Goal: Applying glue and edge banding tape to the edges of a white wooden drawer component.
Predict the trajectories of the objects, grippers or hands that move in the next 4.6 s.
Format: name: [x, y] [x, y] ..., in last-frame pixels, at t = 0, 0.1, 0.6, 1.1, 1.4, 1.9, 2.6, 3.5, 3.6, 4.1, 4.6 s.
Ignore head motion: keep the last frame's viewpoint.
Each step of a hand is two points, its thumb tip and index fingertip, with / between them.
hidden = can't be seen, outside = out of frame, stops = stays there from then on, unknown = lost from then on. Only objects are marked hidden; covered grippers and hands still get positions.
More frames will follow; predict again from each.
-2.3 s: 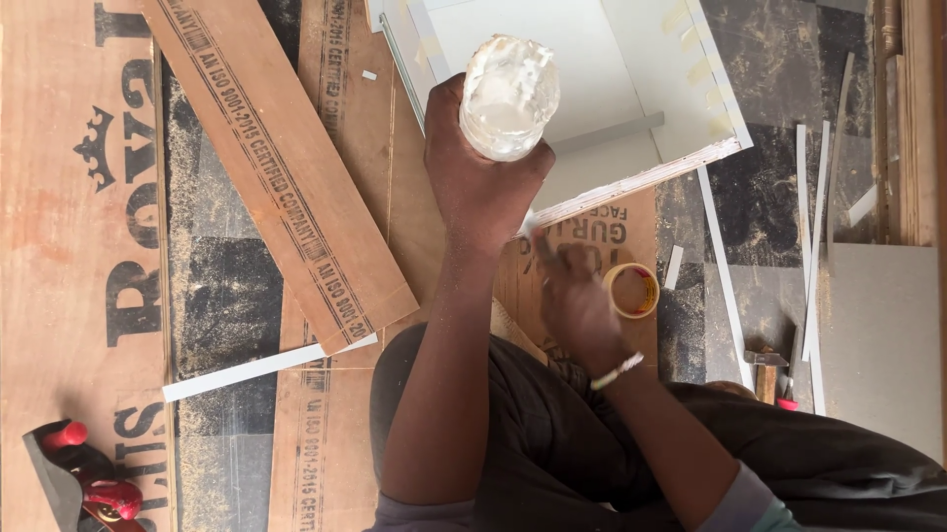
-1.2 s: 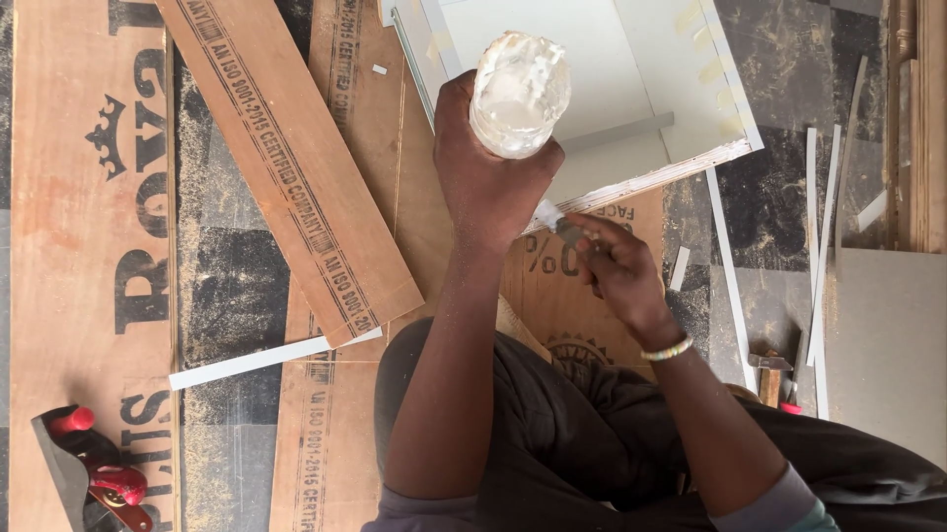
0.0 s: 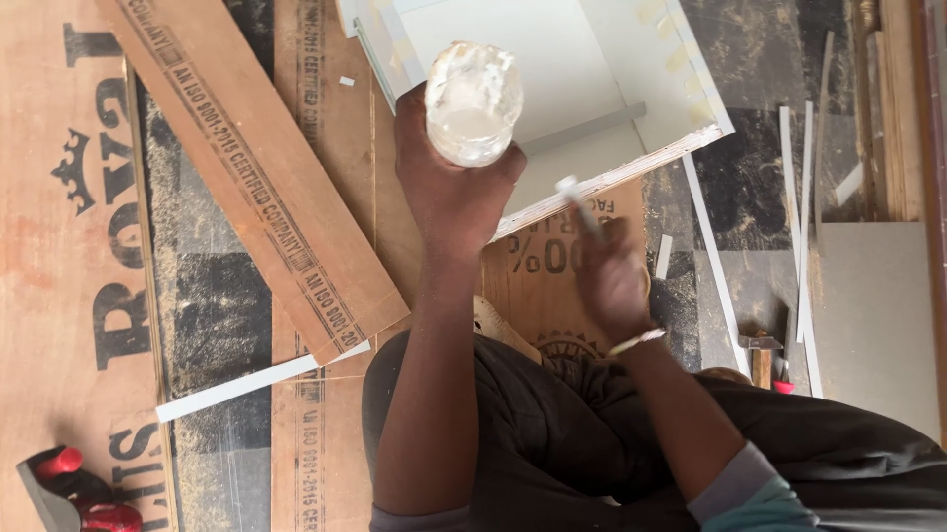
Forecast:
plastic container of white glue: [473, 103] [472, 103] [502, 103] [503, 106] [500, 107] [505, 115] [505, 119] [247, 357] [191, 419] [169, 526] outside
small glue spreader: [579, 202] [620, 180] [683, 165] [595, 186] [702, 171] [699, 176] [708, 173] hidden hidden hidden hidden
left hand: [510, 143]/[450, 85] [512, 147]/[452, 85] [522, 148]/[463, 85] [521, 153]/[462, 90] [519, 154]/[457, 88] [523, 161]/[463, 95] [518, 162]/[467, 100] [340, 322]/[265, 277] [281, 377]/[193, 365] [222, 478]/[140, 523] [351, 300]/[324, 266]
right hand: [585, 239]/[581, 206] [622, 220]/[622, 180] [685, 208]/[684, 168] [626, 227]/[607, 190] [705, 196]/[710, 158] [703, 202]/[709, 161] [733, 214]/[711, 174] [674, 233]/[660, 200] [661, 165]/[658, 154] [571, 241]/[583, 238] [541, 127]/[557, 130]

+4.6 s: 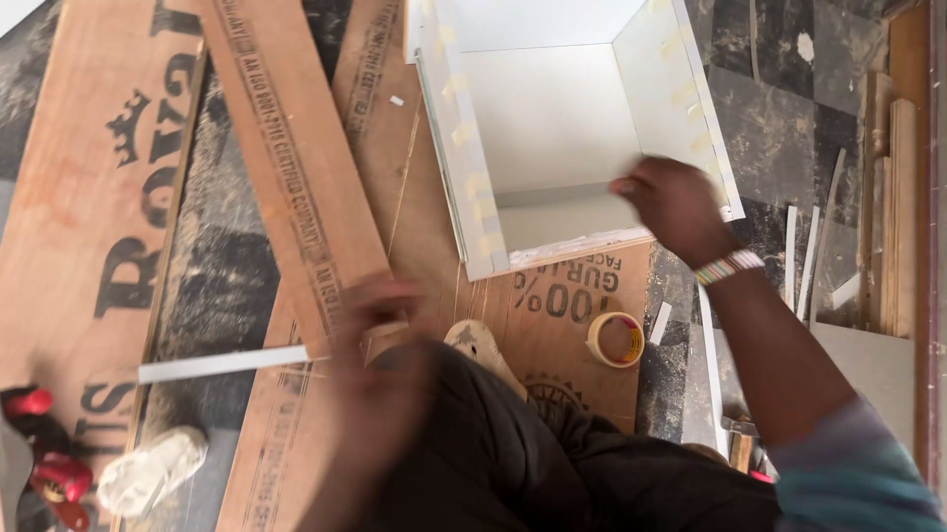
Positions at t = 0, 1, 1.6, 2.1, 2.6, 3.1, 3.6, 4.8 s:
white wooden drawer: [562, 121] [569, 143] [558, 147] [549, 151] stops
white edge banding strip: [559, 194] [764, 310] [709, 327] [628, 273] [614, 272] [599, 274] [605, 274] [594, 270]
left hand: [424, 331]/[410, 296] [526, 200]/[444, 169] [451, 223]/[417, 186] [417, 287]/[439, 252] [454, 314]/[463, 263] [464, 311]/[466, 274] [466, 305]/[464, 279] [467, 297]/[469, 275]
right hand: [615, 190]/[628, 194] [715, 316]/[696, 289] [681, 342]/[660, 296] [584, 296]/[558, 266] [585, 295]/[554, 263] [581, 297]/[547, 266] [573, 302]/[545, 275] [558, 281]/[549, 269]

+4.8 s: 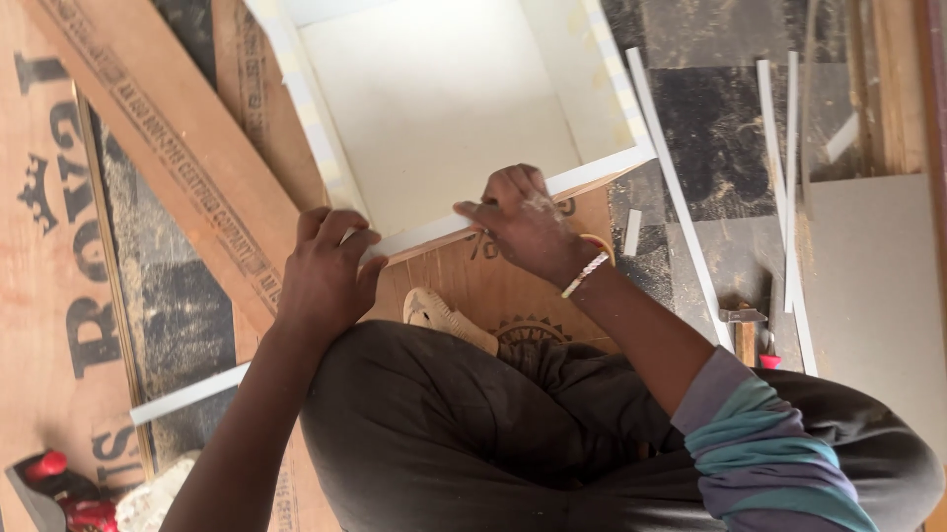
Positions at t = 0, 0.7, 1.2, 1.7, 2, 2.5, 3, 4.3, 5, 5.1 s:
white edge banding strip: [511, 202] [503, 201] [499, 198] [495, 192] [493, 192] [496, 215] [489, 215] [497, 236] [490, 233] [487, 235]
left hand: [379, 264]/[375, 242] [380, 261]/[371, 244] [585, 185]/[578, 151] [599, 164]/[594, 147] [599, 167]/[594, 150] [610, 196]/[601, 169] [590, 205]/[597, 151] [323, 133]/[336, 122] [298, 146]/[308, 138] [300, 148]/[307, 139]
right hand: [472, 224]/[460, 215] [663, 178]/[628, 141] [697, 286]/[682, 252] [750, 299]/[741, 263] [748, 298]/[736, 264] [731, 293]/[718, 255] [730, 287]/[722, 249] [411, 310]/[410, 245] [376, 283]/[350, 245] [378, 283]/[353, 252]

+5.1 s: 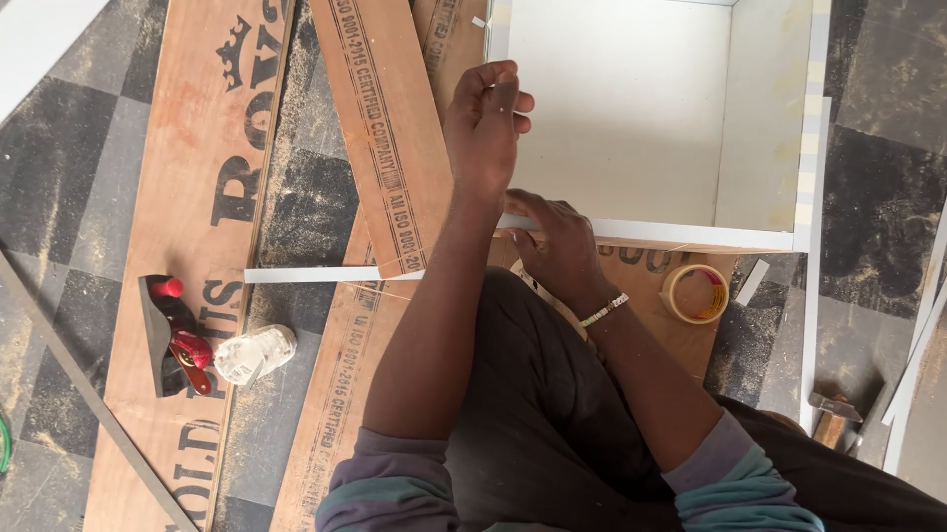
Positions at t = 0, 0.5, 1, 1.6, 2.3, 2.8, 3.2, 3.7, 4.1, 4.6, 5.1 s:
white edge banding strip: [647, 231] [644, 234] [643, 233] [674, 256] [676, 232] [649, 243] [644, 242] [650, 243] [654, 243] [656, 240] [696, 242]
left hand: [509, 76]/[514, 70] [506, 81]/[511, 74] [510, 78]/[515, 71] [555, 173]/[555, 166] [774, 273]/[789, 233] [780, 261]/[783, 237] [780, 262]/[781, 241] [777, 261]/[779, 241] [779, 264]/[774, 242] [773, 258]/[768, 243] [641, 143]/[632, 83]
right hand: [512, 233]/[506, 195] [505, 235]/[508, 199] [507, 233]/[503, 203] [552, 259]/[586, 178] [879, 267]/[881, 255] [820, 256]/[824, 244] [817, 251]/[815, 246] [824, 247]/[815, 244] [809, 258]/[815, 248] [809, 267]/[811, 245] [806, 243]/[840, 215]

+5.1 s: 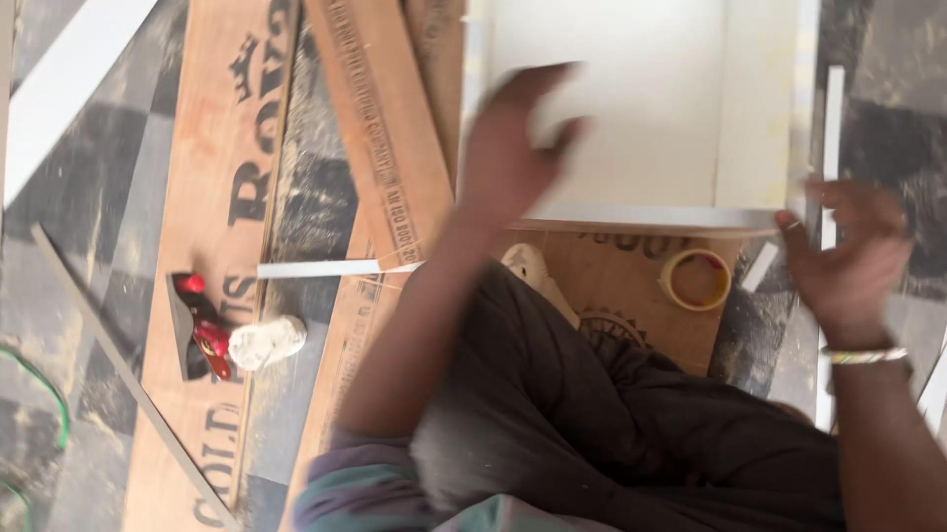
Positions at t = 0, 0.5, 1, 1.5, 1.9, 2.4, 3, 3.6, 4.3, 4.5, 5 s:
white edge banding strip: [644, 216] [586, 207] [567, 194] [581, 200] [587, 196] [591, 229] [609, 203] [609, 202] [625, 209] stops
left hand: [586, 121]/[571, 63] [466, 192]/[462, 172] [469, 217]/[460, 160] [470, 202]/[464, 168] [469, 196]/[463, 161] [653, 319]/[669, 249] [614, 226]/[617, 205] [627, 224]/[620, 206] [698, 198]/[675, 127] [604, 164]/[653, 134] [726, 292]/[720, 296]
right hand: [783, 215]/[815, 185] [491, 221]/[476, 204] [494, 220]/[474, 195] [477, 209]/[481, 190] [485, 212]/[483, 178] [625, 415]/[620, 318] [732, 267]/[782, 238] [766, 230]/[777, 200] [674, 279]/[666, 251] [560, 284]/[601, 207] [708, 311]/[725, 307]

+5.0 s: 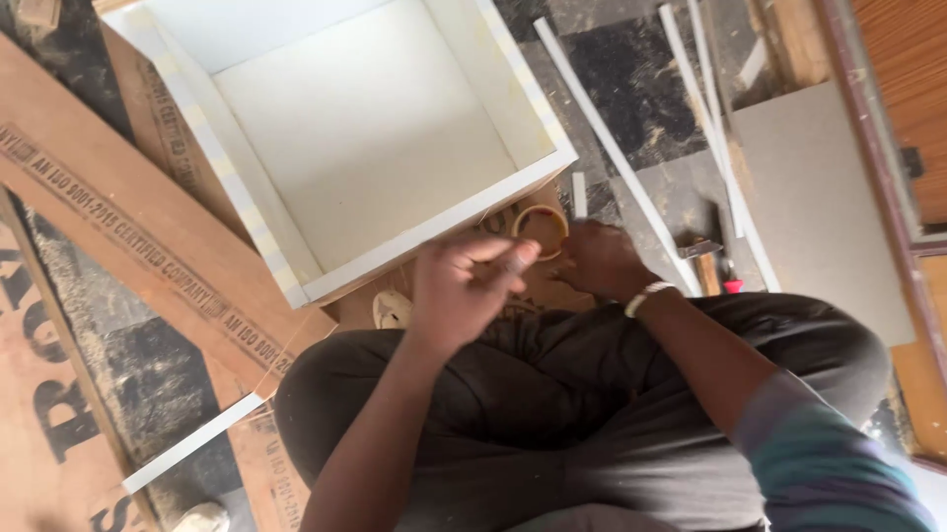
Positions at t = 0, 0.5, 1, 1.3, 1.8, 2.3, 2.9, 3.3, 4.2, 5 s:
roll of masking tape: [540, 232] [543, 233] [548, 208] [540, 210] [528, 228] [523, 232] [555, 200] [580, 235] [561, 138] [555, 161]
left hand: [531, 249]/[533, 253] [516, 230]/[477, 177] [534, 138]/[518, 159] [523, 110]/[503, 126] [519, 176]/[491, 184] [542, 174]/[521, 174] [512, 190]/[499, 164] [559, 209]/[548, 202] [506, 157]/[499, 174] [540, 135]/[505, 129]
right hand: [555, 256]/[565, 244] [571, 265]/[558, 258] [571, 193]/[590, 144] [554, 171]/[554, 166] [538, 186]/[541, 190] [534, 186]/[533, 188] [559, 200]/[563, 186] [601, 223]/[600, 129] [551, 147]/[555, 144] [540, 156]/[531, 157]

